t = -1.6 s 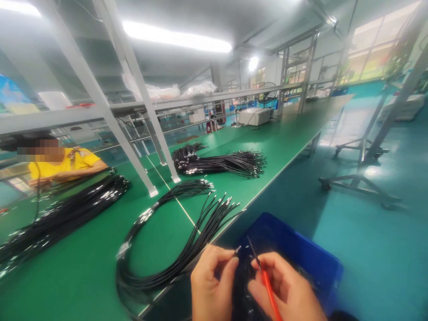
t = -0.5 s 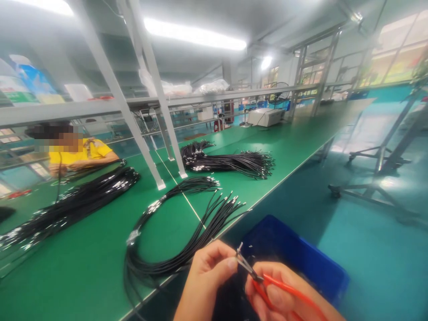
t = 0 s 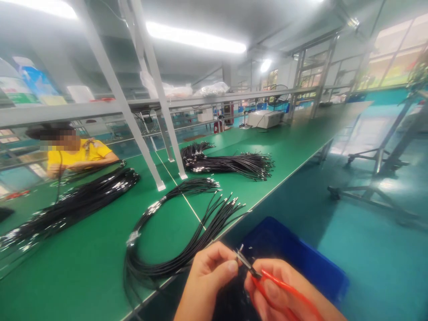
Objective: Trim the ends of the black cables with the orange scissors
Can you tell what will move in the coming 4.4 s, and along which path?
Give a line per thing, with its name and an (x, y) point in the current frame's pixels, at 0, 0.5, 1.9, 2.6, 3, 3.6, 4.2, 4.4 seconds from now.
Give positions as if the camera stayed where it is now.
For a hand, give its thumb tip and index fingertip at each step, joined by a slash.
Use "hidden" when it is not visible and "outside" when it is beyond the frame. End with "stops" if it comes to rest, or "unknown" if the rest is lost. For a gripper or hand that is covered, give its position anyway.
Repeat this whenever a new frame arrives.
orange-handled scissors: (263, 280) (276, 294) (301, 267) (295, 271) (285, 275) (281, 266) (272, 259) (280, 270)
black cable: hidden hidden (270, 260) (264, 267) (262, 266) (258, 256) (248, 257) (246, 255)
left hand: (239, 260)/(236, 269) (238, 261)/(237, 269) (265, 261)/(272, 264) (266, 271)/(261, 280) (264, 259)/(262, 268) (241, 253)/(251, 246) (254, 260)/(248, 273) (251, 259)/(245, 273)
right hand: (265, 282)/(248, 289) (265, 317)/(257, 299) (278, 254)/(288, 243) (271, 252)/(273, 249) (267, 257)/(267, 250) (262, 250)/(264, 246) (250, 242)/(260, 238) (257, 248)/(265, 246)

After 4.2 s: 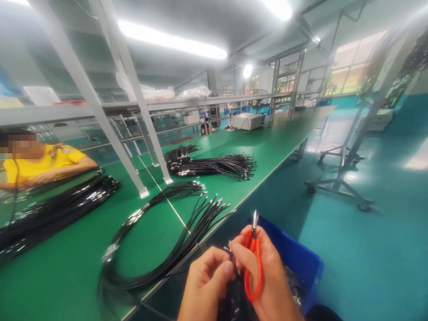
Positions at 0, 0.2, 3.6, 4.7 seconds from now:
orange-handled scissors: (253, 255) (260, 265) (268, 272) hidden
left hand: (236, 258)/(232, 273) (233, 258)/(230, 273) (230, 256)/(234, 263) (232, 260)/(223, 266)
right hand: (232, 241)/(242, 237) (240, 247)/(247, 244) (245, 268)/(252, 256) unknown

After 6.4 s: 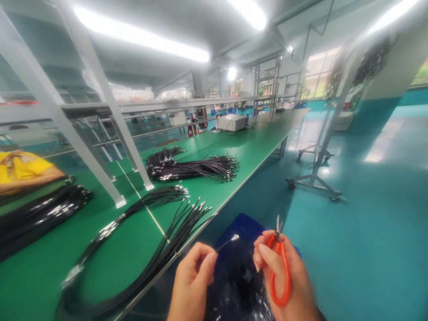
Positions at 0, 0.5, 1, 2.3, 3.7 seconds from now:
orange-handled scissors: (278, 261) (263, 263) (250, 271) (238, 273) (237, 269)
black cable: (220, 248) (228, 266) (224, 271) (217, 270) (213, 273)
left hand: (218, 253)/(218, 268) (226, 273)/(231, 280) (227, 274)/(229, 284) (209, 267)/(215, 262) (215, 274)/(213, 285)
right hand: (253, 241)/(259, 237) (240, 250)/(248, 242) (226, 254)/(237, 247) (222, 259)/(224, 253) (215, 254)/(225, 249)

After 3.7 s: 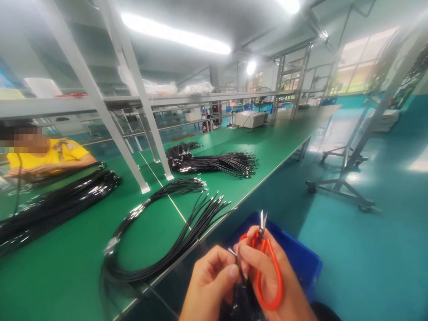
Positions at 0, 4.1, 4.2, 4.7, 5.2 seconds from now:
orange-handled scissors: (264, 261) hidden (259, 260) (257, 268) (260, 277)
black cable: (237, 261) (230, 249) (235, 251) (233, 253) (229, 253)
left hand: (240, 263)/(235, 274) (232, 250)/(233, 255) (234, 252)/(237, 258) (233, 255)/(234, 263) (231, 256)/(229, 262)

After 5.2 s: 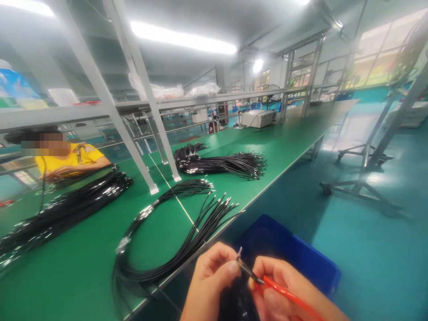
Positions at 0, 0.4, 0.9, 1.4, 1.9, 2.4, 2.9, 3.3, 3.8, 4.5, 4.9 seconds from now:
orange-handled scissors: (271, 285) (270, 281) (294, 282) (300, 268) (303, 264) (291, 265) (288, 268) (288, 263) (288, 272) (277, 272) (275, 274)
black cable: (237, 258) (240, 258) (242, 256) (262, 264) hidden hidden hidden hidden hidden hidden hidden
black cable: hidden hidden hidden hidden hidden (196, 238) (193, 235) (244, 235) (255, 260) (249, 266) (252, 264)
left hand: (240, 261)/(238, 267) (241, 263)/(238, 270) (237, 260)/(240, 264) (258, 271)/(266, 278) (193, 243)/(196, 248) (191, 244)/(195, 242) (186, 240)/(188, 242) (236, 242)/(238, 234) (247, 263)/(251, 271) (250, 266)/(250, 274) (252, 257)/(252, 269)
right hand: (267, 295)/(251, 285) (257, 289)/(251, 279) (296, 294)/(273, 281) (299, 259)/(288, 265) (287, 239)/(283, 244) (277, 251)/(275, 244) (274, 252)/(274, 250) (265, 250)/(270, 247) (265, 252)/(274, 242) (258, 255)/(258, 254) (257, 256)/(260, 257)

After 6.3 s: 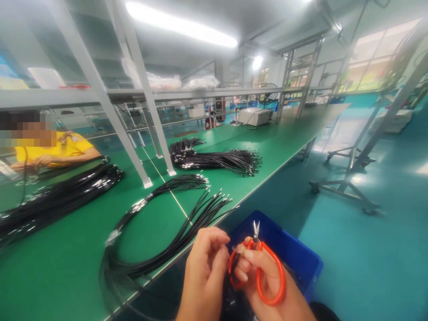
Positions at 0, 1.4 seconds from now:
left hand: (229, 248)/(232, 243) (240, 258)/(233, 265)
right hand: (247, 247)/(246, 246) (237, 248)/(242, 243)

